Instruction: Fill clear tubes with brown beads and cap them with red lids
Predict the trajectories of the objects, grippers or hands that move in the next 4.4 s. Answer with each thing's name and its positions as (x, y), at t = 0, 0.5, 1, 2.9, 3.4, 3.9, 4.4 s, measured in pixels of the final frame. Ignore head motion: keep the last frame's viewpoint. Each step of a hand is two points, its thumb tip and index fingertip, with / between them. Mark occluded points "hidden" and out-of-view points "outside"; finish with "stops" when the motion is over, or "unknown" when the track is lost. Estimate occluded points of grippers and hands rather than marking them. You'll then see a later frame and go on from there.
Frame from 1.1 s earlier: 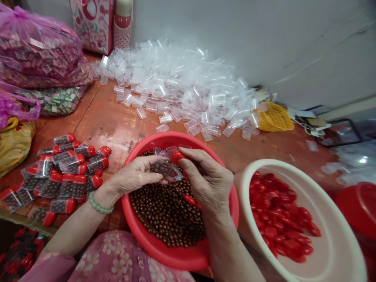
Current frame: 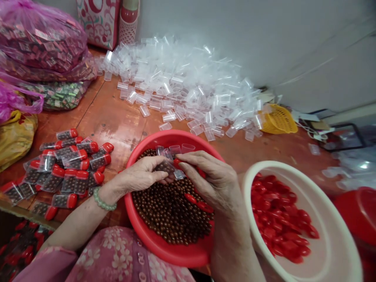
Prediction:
clear plastic tube: (165, 168) (166, 165) (163, 166) (155, 174) (154, 176) hidden hidden
red lid: (178, 163) (183, 157) (168, 157) (159, 163) (155, 166) hidden hidden
left hand: (171, 175)/(178, 172) (172, 174)/(180, 167) (173, 175)/(182, 164) (163, 147)/(172, 167) (152, 157)/(157, 165) unknown
right hand: (181, 165)/(174, 159) (188, 158)/(185, 150) (171, 157)/(170, 150) (146, 179)/(154, 155) (144, 178)/(153, 154) (181, 156)/(174, 148) (167, 158)/(168, 154)

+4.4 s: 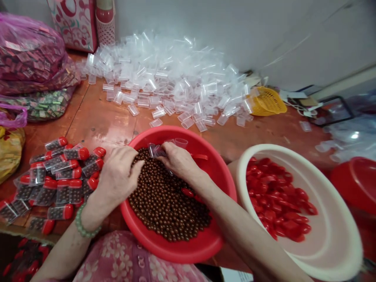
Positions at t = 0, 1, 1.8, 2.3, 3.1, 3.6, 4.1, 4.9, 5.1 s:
clear plastic tube: (159, 151) hidden (160, 186) (163, 178) (156, 170) (158, 173) (165, 180) (158, 173) (156, 173)
red lid: hidden hidden hidden (185, 156) (170, 167) (169, 164) (173, 168) (171, 163) (166, 166)
left hand: (138, 160)/(138, 157) (156, 198)/(156, 193) (163, 194)/(169, 191) (167, 183)/(168, 178) (168, 180)/(170, 161) (165, 180)/(169, 173) (168, 186)/(175, 181) (164, 181)/(163, 179) (164, 179)/(163, 177)
right hand: (160, 157)/(160, 152) (148, 198)/(152, 197) (157, 195)/(152, 193) (182, 165)/(182, 160) (174, 174)/(166, 162) (176, 167)/(169, 155) (174, 170)/(172, 161) (171, 167)/(172, 159) (169, 172)/(168, 166)

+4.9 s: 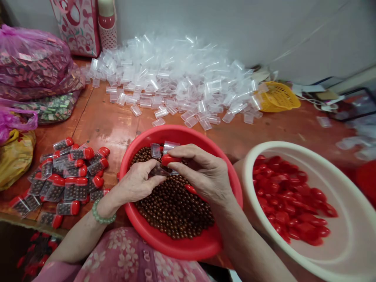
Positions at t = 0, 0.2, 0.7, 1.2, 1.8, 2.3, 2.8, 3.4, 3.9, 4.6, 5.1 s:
clear plastic tube: (159, 170) (158, 170) (156, 165) (154, 167) (150, 167) (148, 166) (149, 172) (158, 162) (152, 164) (148, 181) (65, 173)
red lid: (170, 160) (165, 163) (168, 159) (151, 160) (143, 158) (138, 159) (138, 164) (149, 160) (148, 151) (143, 170) (102, 166)
left hand: (164, 177)/(164, 176) (165, 176)/(165, 174) (164, 174)/(165, 170) (164, 175)/(173, 161) (162, 174)/(161, 169) (161, 173)/(161, 167) (156, 172)/(158, 174) (148, 148)/(156, 153) (137, 144)/(154, 150) (153, 163)/(158, 168) (80, 166)/(81, 154)
right hand: (170, 164)/(171, 156) (168, 168)/(167, 162) (172, 163)/(175, 154) (159, 163)/(161, 159) (147, 174)/(148, 152) (147, 176)/(146, 151) (143, 179)/(144, 156) (153, 167)/(167, 143) (145, 169)/(152, 142) (140, 183)/(142, 161) (168, 162)/(162, 156)

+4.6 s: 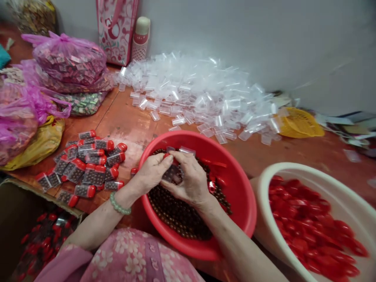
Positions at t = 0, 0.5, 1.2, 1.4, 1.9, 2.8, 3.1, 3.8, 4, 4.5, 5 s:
clear plastic tube: (172, 172) (96, 153) (95, 157) stops
red lid: (173, 158) (131, 152) (96, 148) stops
clear plastic tube: (170, 150) (170, 150) (174, 151) (168, 157) (168, 169) (186, 167) (188, 169) (188, 167) (191, 168) (189, 175) (187, 170)
left hand: (179, 157)/(182, 164) (110, 149)/(110, 140) (147, 159)/(151, 153) (162, 165)/(170, 159) (162, 163)/(169, 155) (186, 174)/(189, 169) (187, 175)/(191, 170) (191, 173)/(193, 170) (196, 178)/(197, 172) (196, 183)/(194, 178) (198, 181)/(193, 175)
right hand: (162, 175)/(169, 153) (188, 163)/(182, 157) (173, 156)/(176, 152) (173, 159)/(168, 162) (161, 181)/(154, 169) (195, 185)/(189, 180) (223, 179)/(217, 182) (214, 161)/(212, 163) (219, 161)/(217, 161) (217, 157)/(218, 149) (218, 153)/(210, 148)

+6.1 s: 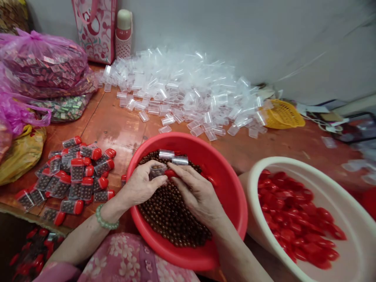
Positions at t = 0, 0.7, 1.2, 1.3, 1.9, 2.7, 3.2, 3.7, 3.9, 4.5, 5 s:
clear plastic tube: (157, 172) (164, 176) (171, 176) (173, 176) (168, 174) (162, 174) (185, 167) (185, 161) (181, 160) (176, 170) (177, 168)
red lid: (170, 173) (183, 159) (187, 161) (186, 161) (178, 165) (165, 166) (195, 156) (198, 150) (192, 149) (182, 156) (182, 154)
left hand: (171, 179)/(168, 170) (176, 190)/(177, 174) (178, 185)/(182, 176) (179, 184)/(184, 175) (175, 180)/(181, 177) (173, 179)/(171, 180) (168, 161)/(173, 162) (161, 154)/(169, 158) (163, 156)/(170, 159) (172, 167)/(184, 172) (175, 168)/(185, 168)
right hand: (174, 178)/(165, 164) (185, 160)/(185, 155) (188, 162)/(189, 156) (187, 164)/(188, 157) (180, 169)/(181, 160) (159, 186)/(166, 161) (169, 173)/(196, 149) (168, 167)/(195, 144) (164, 167)/(191, 142) (163, 173)/(182, 148) (164, 174)/(187, 149)

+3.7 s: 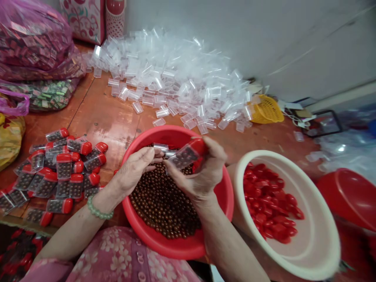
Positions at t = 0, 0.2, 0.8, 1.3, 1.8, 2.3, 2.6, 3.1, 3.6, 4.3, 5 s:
clear plastic tube: (184, 157) (179, 157) (172, 167) (173, 165) (171, 162) (167, 159) (160, 162) (152, 168) (150, 170) (121, 168) (91, 165)
red lid: (198, 146) (191, 145) (179, 152) (179, 150) (178, 149) (174, 146) (166, 149) (156, 156) (154, 159) (124, 157) (92, 155)
left hand: (156, 149)/(165, 153) (159, 152)/(166, 155) (170, 165)/(181, 169) (172, 166)/(182, 165) (156, 148)/(168, 152) (157, 149)/(169, 151) (159, 148)/(170, 155) (153, 140)/(169, 149) (151, 144)/(166, 154) (112, 155)/(118, 149) (139, 166)/(141, 156)
right hand: (163, 163)/(194, 140) (159, 163)/(190, 137) (158, 169)/(182, 144) (159, 171)/(187, 145) (156, 168)/(184, 139) (152, 165)/(174, 137) (149, 167)/(163, 142) (145, 173)/(151, 149) (143, 174)/(148, 152) (160, 166)/(157, 152) (158, 154)/(155, 147)

